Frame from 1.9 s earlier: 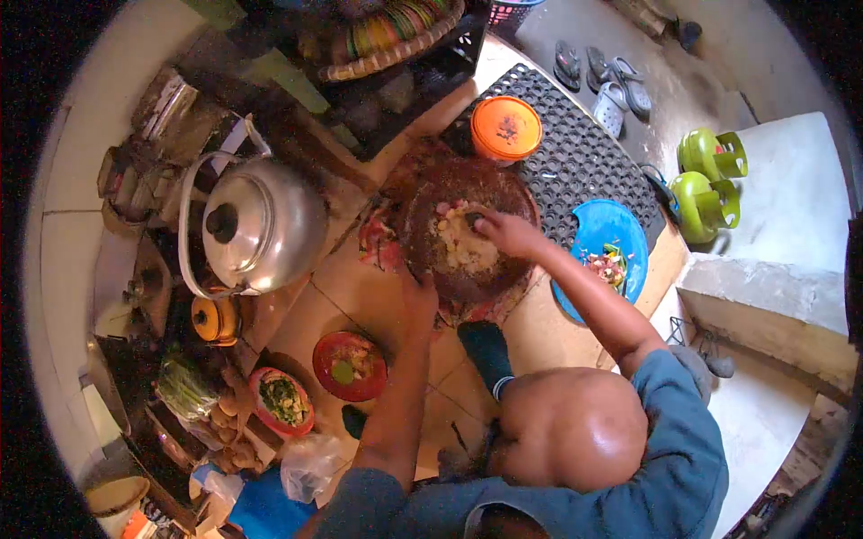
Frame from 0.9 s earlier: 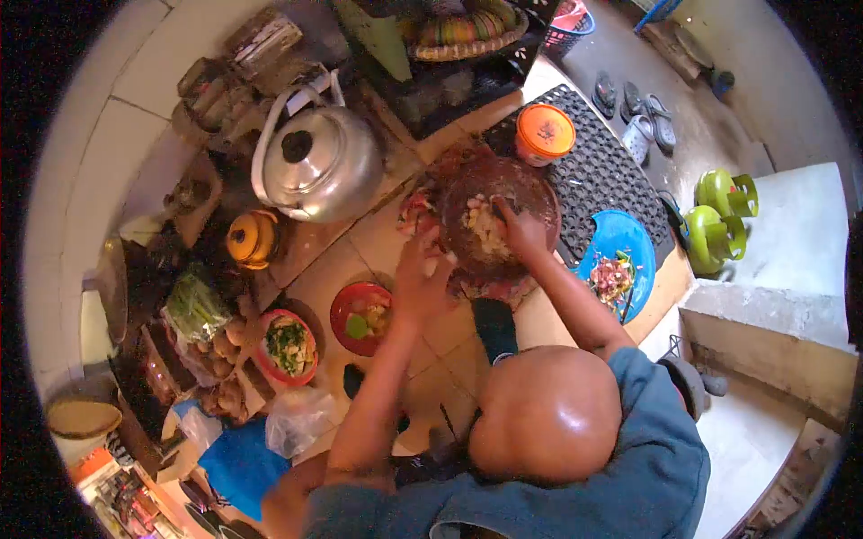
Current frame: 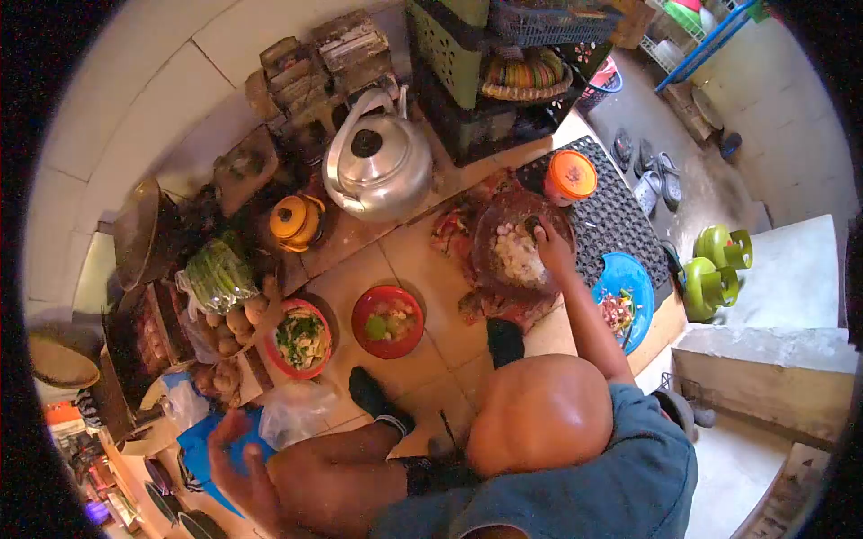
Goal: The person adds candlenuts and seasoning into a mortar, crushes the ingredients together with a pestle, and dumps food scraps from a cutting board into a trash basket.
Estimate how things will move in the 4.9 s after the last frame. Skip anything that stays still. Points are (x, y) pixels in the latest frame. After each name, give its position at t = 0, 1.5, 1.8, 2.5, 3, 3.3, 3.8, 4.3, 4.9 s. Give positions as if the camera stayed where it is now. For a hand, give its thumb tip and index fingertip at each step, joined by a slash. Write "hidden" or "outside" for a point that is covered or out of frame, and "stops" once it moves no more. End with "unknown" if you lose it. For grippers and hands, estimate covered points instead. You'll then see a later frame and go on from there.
dark stone pestle: (534, 226) (545, 225) (532, 233) (538, 221) (523, 238) (520, 237) stops
left hand: (248, 440)/(229, 416) (254, 411)/(237, 384) (248, 410)/(235, 385) (247, 412)/(237, 389) (251, 412)/(238, 387) (257, 413)/(241, 388) stops
right hand: (532, 230)/(539, 218) (543, 235)/(551, 218) (531, 237)/(537, 219) (535, 231)/(539, 209) (524, 248)/(525, 227) (516, 252)/(519, 231) (516, 251)/(520, 230) (517, 241)/(520, 217) (517, 240)/(523, 230)

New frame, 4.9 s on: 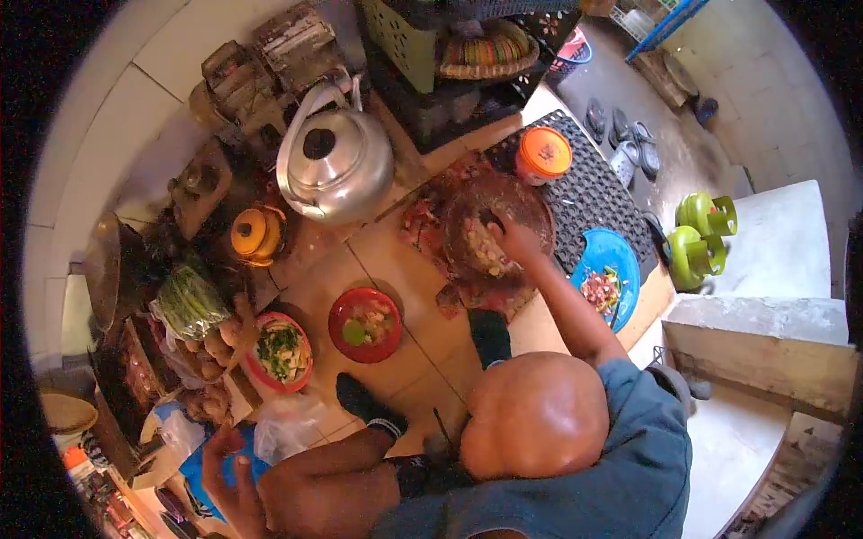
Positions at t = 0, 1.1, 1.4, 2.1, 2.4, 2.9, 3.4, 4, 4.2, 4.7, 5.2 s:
dark stone pestle: (491, 220) (490, 219) (490, 225) (499, 230) (503, 206) (500, 230) (499, 223) (544, 224) (509, 234) (515, 216) (508, 205)
left hand: (236, 453)/(222, 431) (243, 452)/(232, 431) (244, 454)/(235, 433) (248, 453)/(236, 432) (250, 444)/(232, 420) (252, 448)/(235, 424) (249, 446)/(230, 421) (371, 375)/(358, 350) (436, 369)/(428, 347) (224, 431)/(207, 404) (205, 454)/(189, 430)
right hand: (491, 227)/(497, 215) (491, 230)/(492, 207) (493, 233)/(494, 215) (503, 235)/(510, 224) (499, 210)/(497, 199) (490, 246)/(487, 221) (496, 229)/(490, 206) (539, 222)/(544, 212) (514, 242)/(515, 230) (514, 216)/(515, 195) (503, 225)/(506, 211)

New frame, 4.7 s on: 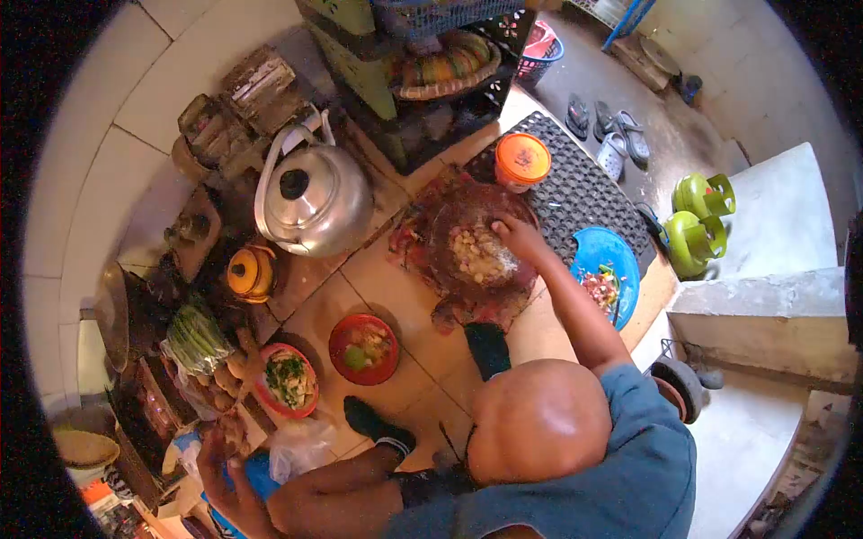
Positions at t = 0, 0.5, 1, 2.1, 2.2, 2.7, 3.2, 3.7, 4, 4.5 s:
dark stone pestle: (498, 228) (489, 217) (481, 237) (481, 235) (495, 218) (500, 235) (496, 237) (494, 211) (500, 229) (497, 243)
left hand: (227, 455)/(213, 432) (215, 476)/(200, 456) (219, 470)/(204, 445) (235, 458)/(223, 437) (237, 457)/(226, 437) (245, 453)/(232, 434) (247, 449)/(234, 427) (265, 445)/(254, 424) (253, 439)/(240, 415) (403, 342)/(393, 326)
right hand: (496, 228)/(496, 206) (486, 239)/(488, 224) (483, 238)/(481, 219) (482, 229)/(482, 223) (489, 219)/(489, 209) (503, 242)/(504, 226) (496, 241)/(498, 232) (491, 210)/(493, 196) (486, 238)/(486, 224) (493, 236)/(491, 226)

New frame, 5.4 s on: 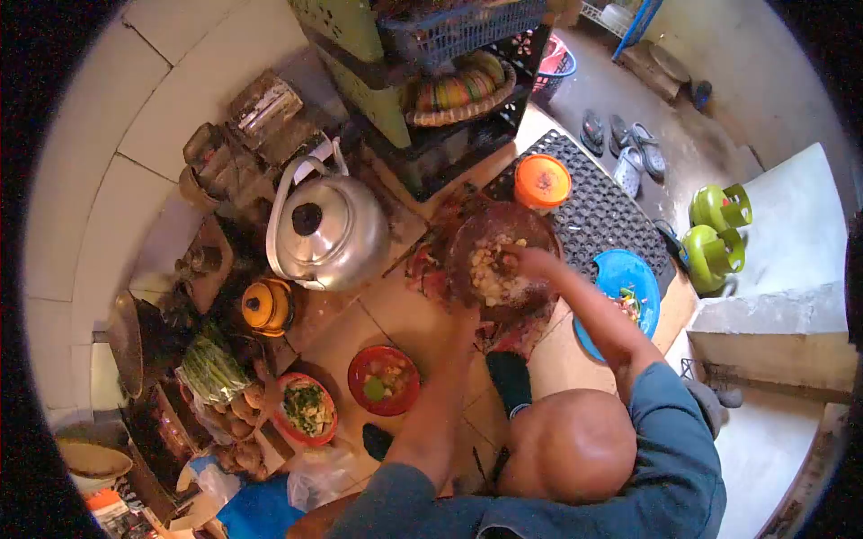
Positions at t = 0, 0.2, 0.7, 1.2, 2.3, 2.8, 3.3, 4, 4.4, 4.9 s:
dark stone pestle: (506, 260) (500, 246) (498, 275) (504, 269) (509, 276) (507, 271) (502, 263) (504, 245) (508, 271) (507, 278)
left hand: (478, 308)/(470, 299) (475, 321)/(467, 314) (471, 318)/(464, 309) (471, 311)/(464, 303) (472, 319)/(454, 310) (468, 319)/(460, 314) (473, 311)/(446, 299) (450, 300)/(431, 286) (382, 380)/(367, 371) (385, 377)/(374, 369)
right hand: (506, 259)/(503, 250) (500, 261)/(493, 246) (500, 277)/(500, 257) (501, 265)/(501, 252) (512, 291)/(512, 270) (513, 271)/(508, 254) (500, 257)/(503, 235) (502, 262)/(497, 244) (506, 268)/(497, 251) (496, 287)/(495, 263)

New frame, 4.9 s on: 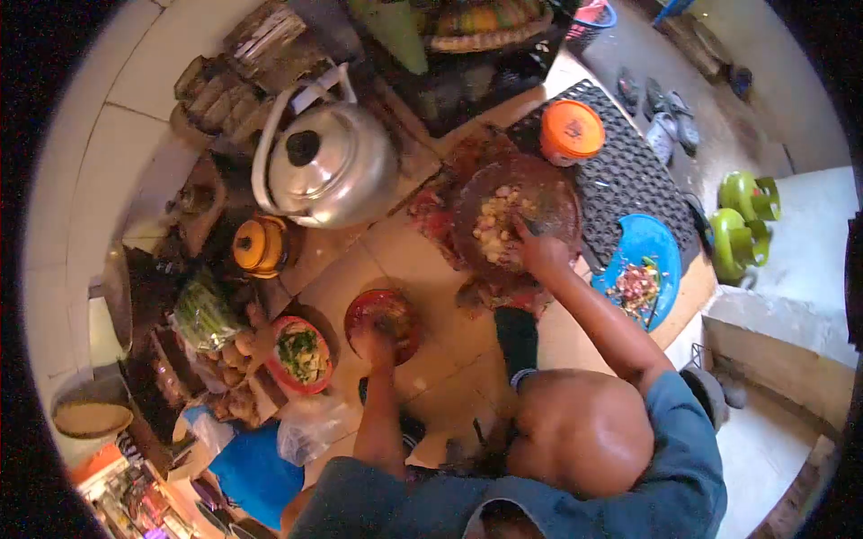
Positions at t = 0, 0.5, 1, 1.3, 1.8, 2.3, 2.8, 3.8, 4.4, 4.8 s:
dark stone pestle: (526, 228) (522, 213) (532, 196) (526, 214) (521, 217) (509, 227) (517, 210) (501, 234) (512, 253) (507, 272)
round stone mortar: (516, 217) (516, 217) (519, 212) (518, 214) (515, 213) (508, 229) stops
left hand: (385, 324)/(373, 315) (376, 330)/(364, 322) (454, 198)/(443, 186) (456, 202)/(446, 189) (490, 263)/(471, 255) (459, 250)/(437, 244) (459, 239)/(438, 229) (464, 273)/(439, 260) (471, 285)/(458, 281) (472, 282)/(467, 280)
right hand: (513, 236)/(514, 209) (515, 233)/(519, 213) (523, 193)/(514, 180) (519, 230)/(521, 211) (518, 225)/(516, 207) (513, 236)/(515, 219) (511, 217)/(510, 204) (498, 249)/(495, 225) (501, 248)/(498, 220) (502, 269)/(500, 241)

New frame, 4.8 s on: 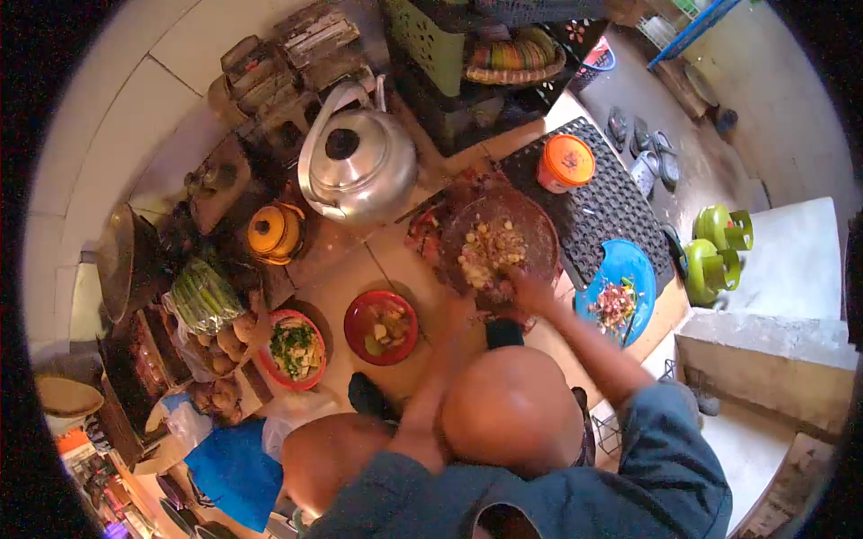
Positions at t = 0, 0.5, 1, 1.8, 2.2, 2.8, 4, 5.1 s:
dark stone pestle: (504, 280) (499, 248) (499, 238) (510, 230) (505, 235) (497, 213) (511, 250) (521, 239)
right hand: (500, 277)/(500, 253) (490, 259)/(492, 237) (500, 238)/(498, 222) (510, 239)/(510, 225) (501, 247)/(497, 231) (495, 226)/(497, 206) (507, 255)/(510, 228) (514, 236)/(510, 215)

